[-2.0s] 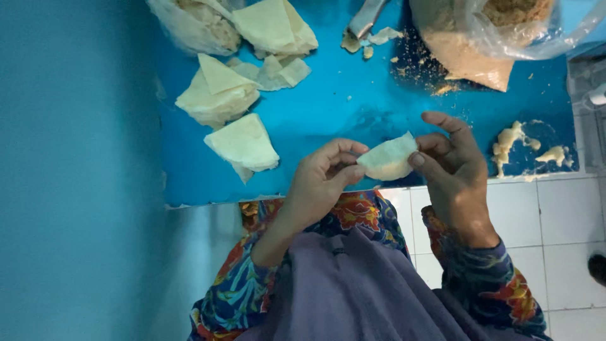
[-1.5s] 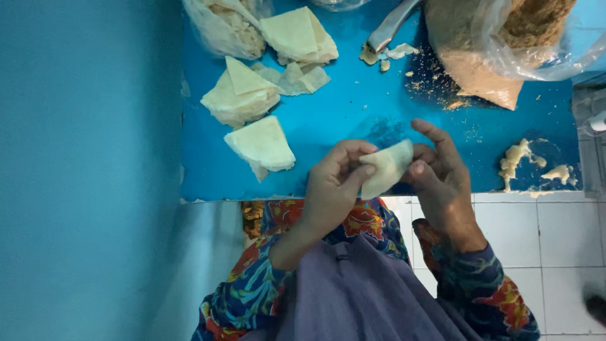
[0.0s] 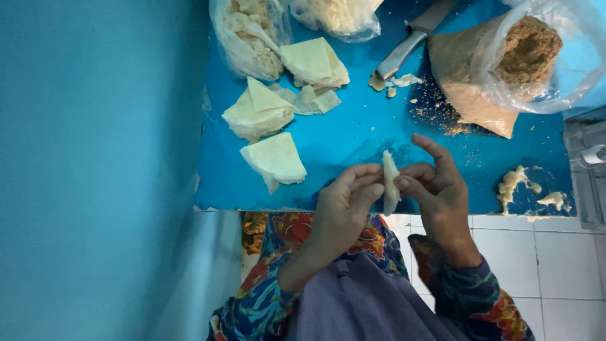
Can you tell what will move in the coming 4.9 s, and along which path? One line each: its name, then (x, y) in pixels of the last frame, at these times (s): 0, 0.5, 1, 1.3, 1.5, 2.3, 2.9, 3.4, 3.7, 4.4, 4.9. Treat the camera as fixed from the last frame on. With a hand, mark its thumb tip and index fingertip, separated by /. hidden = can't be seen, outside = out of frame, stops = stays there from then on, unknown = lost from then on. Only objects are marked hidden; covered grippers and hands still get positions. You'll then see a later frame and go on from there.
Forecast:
thin pastry wrapper: (390, 181) (382, 180) (382, 177) (379, 174) (386, 177) (382, 177) (406, 184) (385, 181) (383, 188) (392, 198) (398, 205)
thin pastry wrapper: hidden hidden hidden hidden (363, 179) (320, 151) stops
left hand: (377, 186)/(376, 168) (369, 181)/(381, 175) (369, 179)/(375, 174) (374, 184)/(370, 180) (360, 176)/(360, 172) (349, 186)/(362, 164) (381, 212)/(383, 195) (391, 187)/(392, 177) (386, 192)/(394, 188) (382, 201)/(382, 197) (378, 191)/(386, 189)
right hand: (399, 181)/(418, 139) (391, 192)/(415, 149) (385, 191)/(414, 147) (387, 191)/(418, 142) (400, 179)/(423, 140) (384, 197)/(404, 152) (416, 210)/(432, 169) (426, 189)/(457, 147) (405, 199)/(435, 149) (406, 190)/(424, 145) (410, 190)/(422, 141)

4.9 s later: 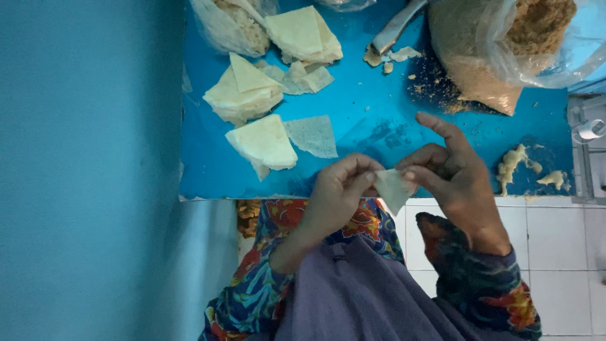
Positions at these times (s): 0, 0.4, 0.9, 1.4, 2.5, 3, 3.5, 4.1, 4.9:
thin pastry wrapper: (394, 188) (396, 187) (376, 164) (374, 173) (374, 173) (374, 173) (374, 173) (374, 173) (367, 173)
left hand: (374, 173)/(381, 170) (383, 183)/(383, 174) (354, 181)/(362, 172) (345, 188)/(355, 179) (357, 196)/(362, 186) (356, 195)/(361, 184) (345, 195)/(356, 182) (347, 189)/(353, 181) (352, 192)/(353, 186)
right hand: (407, 171)/(420, 119) (414, 164)/(418, 121) (453, 179)/(446, 155) (540, 188)/(516, 170) (400, 172)/(377, 153) (400, 174)/(376, 150) (538, 98)/(534, 72) (531, 6)/outside (389, 188)/(373, 155)

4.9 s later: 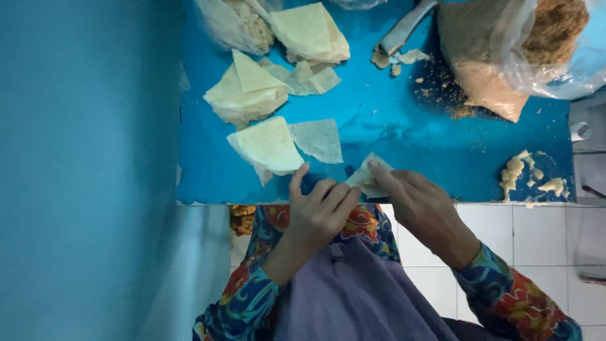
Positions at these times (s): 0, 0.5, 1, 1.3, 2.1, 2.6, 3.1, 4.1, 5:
thin pastry wrapper: (370, 176) (375, 177) (377, 175) (375, 174) (370, 168) (371, 163) (370, 165) (391, 208) hidden
thin pastry wrapper: (317, 139) (317, 139) (317, 139) (317, 139) (317, 139) (317, 139) (317, 139) (333, 144) (391, 195)
left hand: (353, 194)/(355, 189) (360, 200)/(363, 190) (366, 203)/(371, 187) (368, 201)/(373, 188) (368, 190)/(369, 180) (368, 174)/(361, 174) (361, 185)/(362, 176) (314, 135)/(319, 130) (376, 190)/(378, 171)
right hand: (391, 191)/(378, 159) (401, 187)/(400, 143) (398, 191)/(394, 145) (394, 185)/(393, 149) (387, 184)/(377, 143) (381, 179)/(373, 127) (385, 182)/(377, 148) (402, 214)/(410, 176) (409, 197)/(433, 154)

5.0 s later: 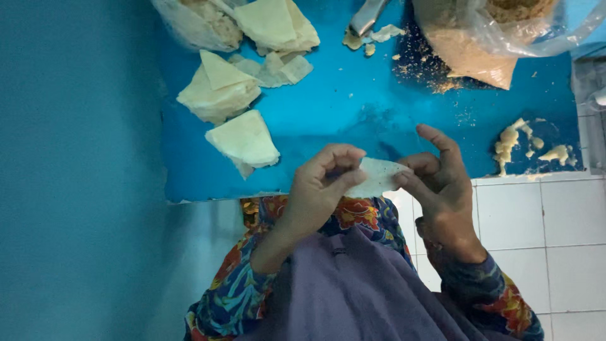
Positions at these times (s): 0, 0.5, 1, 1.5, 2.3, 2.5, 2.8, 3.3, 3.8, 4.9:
thin pastry wrapper: (376, 177) (363, 148) (368, 167) (367, 160) (357, 162) stops
left hand: (363, 174)/(363, 154) (348, 160)/(362, 148) (355, 159)/(363, 153) (353, 160)/(359, 141) (344, 196)/(346, 181) (340, 196)/(340, 181) (342, 198)/(348, 177) (343, 190)/(352, 171) (343, 190)/(353, 170) (332, 168)/(326, 159)
right hand: (399, 178)/(422, 132) (379, 177)/(403, 116) (385, 167)/(403, 104) (389, 166)/(407, 98) (579, 196)/(543, 160) (567, 178)/(533, 145) (555, 175)/(522, 164) (377, 174)/(347, 146) (394, 165)/(361, 147) outside

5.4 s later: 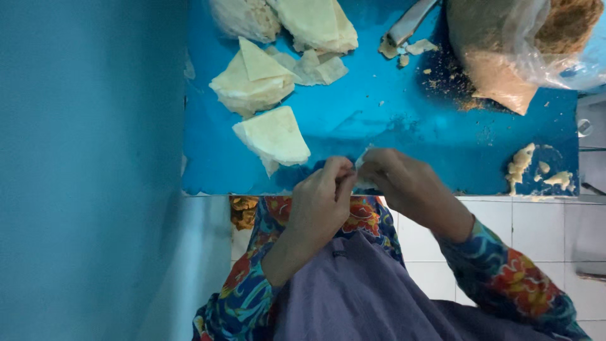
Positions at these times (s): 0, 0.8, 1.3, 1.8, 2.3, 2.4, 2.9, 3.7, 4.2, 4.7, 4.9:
thin pastry wrapper: (363, 166) (378, 169) (374, 164) (367, 159) (367, 159) (368, 159) (369, 158) (366, 144) (414, 137) (411, 216) (423, 220)
left hand: (354, 176)/(348, 169) (355, 185)/(362, 174) (362, 193)/(369, 176) (358, 178)/(363, 168) (361, 168)/(361, 164) (360, 164)/(360, 159) (357, 181)/(359, 168) (285, 141)/(282, 122) (288, 154)/(258, 114) (272, 152)/(275, 145) (260, 143)/(267, 142)
right hand: (369, 176)/(371, 159) (409, 178)/(404, 137) (389, 181)/(388, 147) (377, 174)/(367, 124) (375, 171)/(371, 124) (378, 169)/(371, 122) (384, 174)/(379, 140) (370, 152)/(375, 100) (414, 143)/(438, 98) (418, 223)/(423, 170) (433, 230)/(429, 203)

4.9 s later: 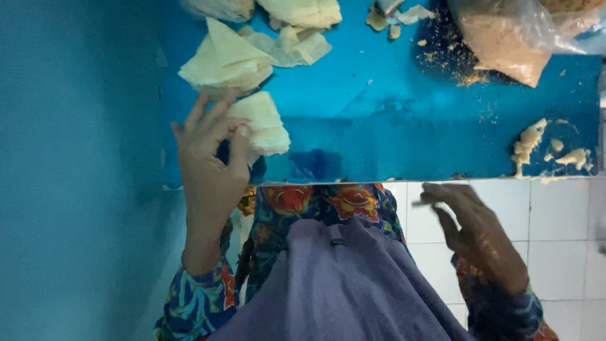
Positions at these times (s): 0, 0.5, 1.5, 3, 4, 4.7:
thin pastry wrapper: (256, 114) (259, 107) (385, 129) (374, 151) stops
left hand: (243, 129)/(252, 127) (250, 104)/(254, 102) (386, 141)/(373, 97) (335, 168)/(355, 156) (357, 176)/(362, 160) (357, 173)/(363, 158)
right hand: (434, 213)/(428, 185) (360, 149)/(380, 100) (404, 116)/(416, 50) (553, 179)/(527, 158) (395, 153)/(368, 130) (407, 150)/(387, 134)

